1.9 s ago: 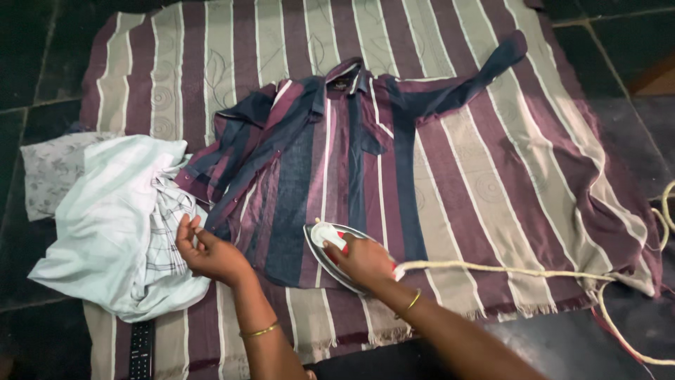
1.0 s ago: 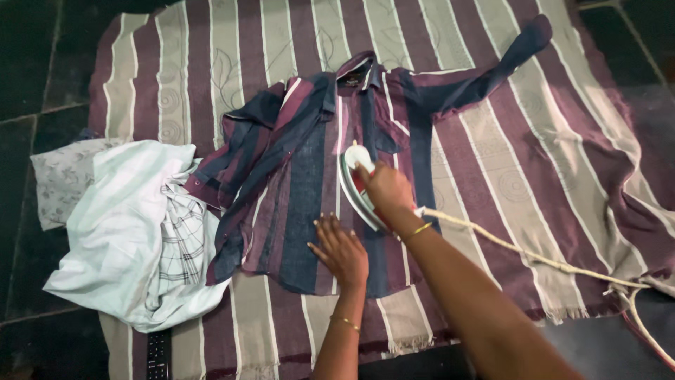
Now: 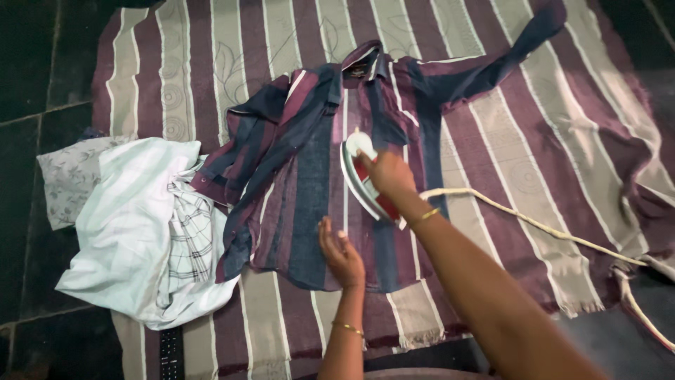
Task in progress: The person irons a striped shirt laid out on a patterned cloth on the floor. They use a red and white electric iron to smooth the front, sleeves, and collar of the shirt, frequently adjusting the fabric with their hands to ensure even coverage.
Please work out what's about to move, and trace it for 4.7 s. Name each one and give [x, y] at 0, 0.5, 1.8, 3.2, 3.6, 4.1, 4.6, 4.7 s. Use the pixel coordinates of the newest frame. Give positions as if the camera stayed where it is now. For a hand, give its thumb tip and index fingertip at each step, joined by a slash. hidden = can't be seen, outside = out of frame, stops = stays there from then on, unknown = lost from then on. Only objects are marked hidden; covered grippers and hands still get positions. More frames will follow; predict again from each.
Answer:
red and white electric iron: [370, 180] [382, 247] [474, 222] [440, 181] [439, 182] [426, 224] [420, 247] [418, 248]
left hand: [341, 231]/[327, 218] [286, 237]/[280, 228] [381, 196]/[367, 199] [380, 235]/[371, 243] [375, 247]/[366, 255] [371, 252]/[361, 260] [341, 192]/[334, 190] [340, 185]/[335, 182]
right hand: [358, 154]/[373, 163] [370, 233]/[387, 230] [484, 192]/[485, 211] [443, 148]/[455, 162] [436, 147]/[450, 155] [419, 201]/[430, 202] [407, 237]/[419, 224] [406, 242]/[418, 229]

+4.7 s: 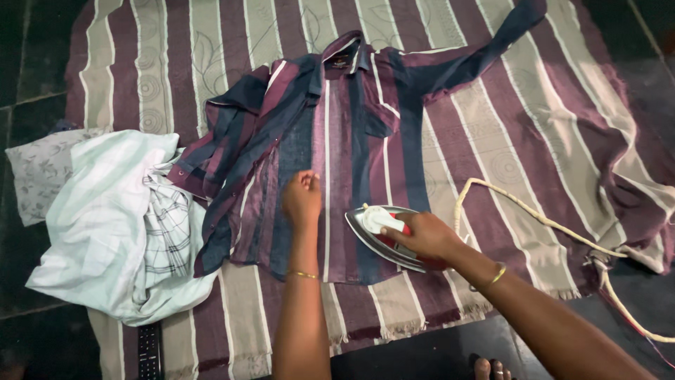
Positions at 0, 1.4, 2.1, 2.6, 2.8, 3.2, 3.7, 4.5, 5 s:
red and white electric iron: [393, 236] [379, 239] [370, 216] [367, 169] [369, 160] [383, 147] [403, 161] [386, 118] [371, 83]
left hand: [317, 176]/[312, 173] [346, 136]/[339, 120] [327, 107]/[333, 96] [317, 161]/[291, 148] [344, 180]/[311, 166] [376, 193]/[344, 171] [375, 195]/[346, 175] [381, 198]/[350, 173] [378, 196]/[354, 170]
right hand: [382, 231]/[394, 218] [363, 260]/[373, 242] [353, 217]/[371, 213] [355, 154]/[374, 153] [357, 140]/[380, 147] [375, 113]/[391, 125] [396, 128]/[416, 135] [377, 85]/[392, 100] [359, 45]/[374, 63]

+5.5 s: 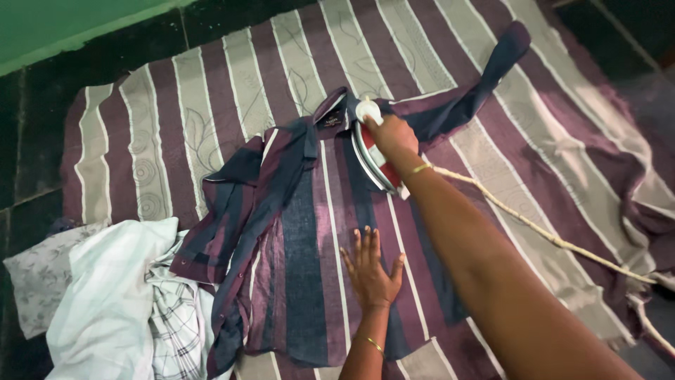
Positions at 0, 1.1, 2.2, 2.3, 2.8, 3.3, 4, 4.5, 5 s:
red and white electric iron: [379, 148] [376, 135] [399, 133] [399, 127] [405, 143] [426, 189] [408, 175] [373, 138] [363, 132]
right hand: [365, 119]/[380, 129] [360, 105]/[378, 116] [380, 103]/[401, 113] [380, 98]/[403, 108] [391, 108]/[411, 119] [414, 156]/[435, 166] [395, 145]/[412, 154] [357, 106]/[373, 118] [348, 99]/[367, 109]

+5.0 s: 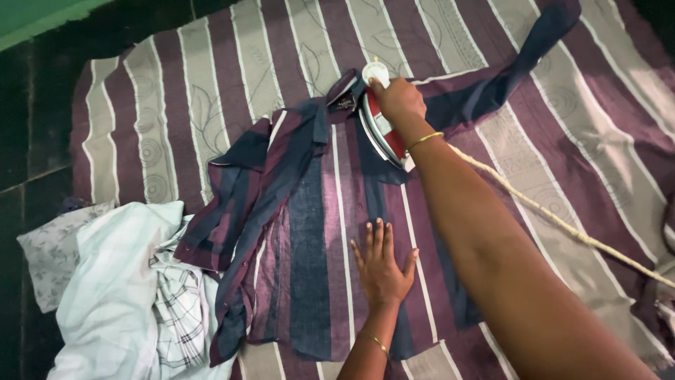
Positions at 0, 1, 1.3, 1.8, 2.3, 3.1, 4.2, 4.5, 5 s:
red and white electric iron: [385, 118] [378, 143] [378, 158] [403, 251] [421, 324] [445, 271] [428, 205] [438, 248] [457, 267]
left hand: [415, 248]/[386, 223] [412, 246]/[379, 223] [413, 249]/[375, 222] [339, 239]/[331, 218] [338, 254]/[323, 234] [388, 257]/[361, 235] [398, 258]/[370, 229] [395, 258]/[366, 233] [388, 260]/[360, 238]
right hand: [370, 81]/[392, 91] [355, 114]/[379, 124] [359, 126]/[384, 134] [378, 213]/[402, 215] [402, 288]/[419, 267] [438, 221]/[458, 221] [419, 155]/[440, 166] [432, 200]/[451, 203] [452, 234]/[483, 232]

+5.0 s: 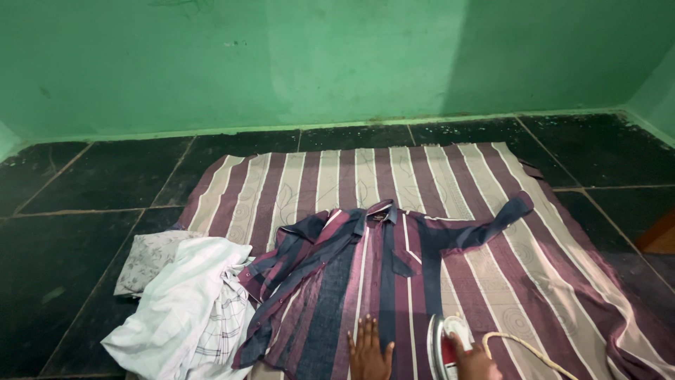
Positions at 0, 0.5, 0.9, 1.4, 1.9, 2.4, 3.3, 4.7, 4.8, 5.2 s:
red and white electric iron: [451, 355] [512, 344] [536, 328] stops
navy and purple striped shirt: [364, 289] [364, 289] [364, 289] [364, 289] [364, 289] [364, 289] [373, 283] [376, 288] stops
left hand: [393, 342]/[373, 319] [391, 348]/[371, 325] [390, 349]/[371, 324] [384, 349]/[373, 322] [383, 356]/[370, 331] [377, 370]/[355, 345] [269, 330]/[252, 324] [346, 321]/[345, 317] [349, 330]/[345, 323] [338, 338]/[333, 334]
right hand: [449, 330]/[474, 341] [513, 308]/[530, 319] [476, 302]/[478, 297] [390, 352]/[401, 320] [395, 371]/[408, 340] outside/[452, 360] outside/[390, 360] [365, 320]/[354, 303] [362, 331]/[346, 312] [351, 333]/[347, 326]

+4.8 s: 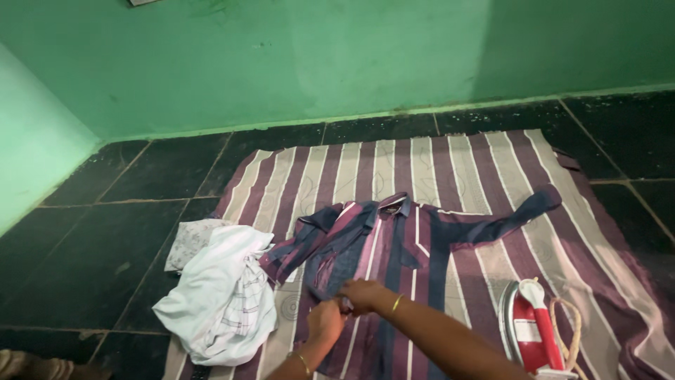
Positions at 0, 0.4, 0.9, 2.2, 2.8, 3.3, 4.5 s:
left hand: [345, 315]/[341, 308] [335, 322]/[330, 317] [307, 366]/[325, 329] [298, 357]/[299, 355] [298, 359]/[305, 353] [289, 366]/[294, 361] [341, 269]/[345, 259]
right hand: [356, 316]/[342, 298] [345, 317]/[342, 311] [328, 309]/[329, 304] [390, 379]/[385, 371] outside outside [397, 315]/[397, 296]

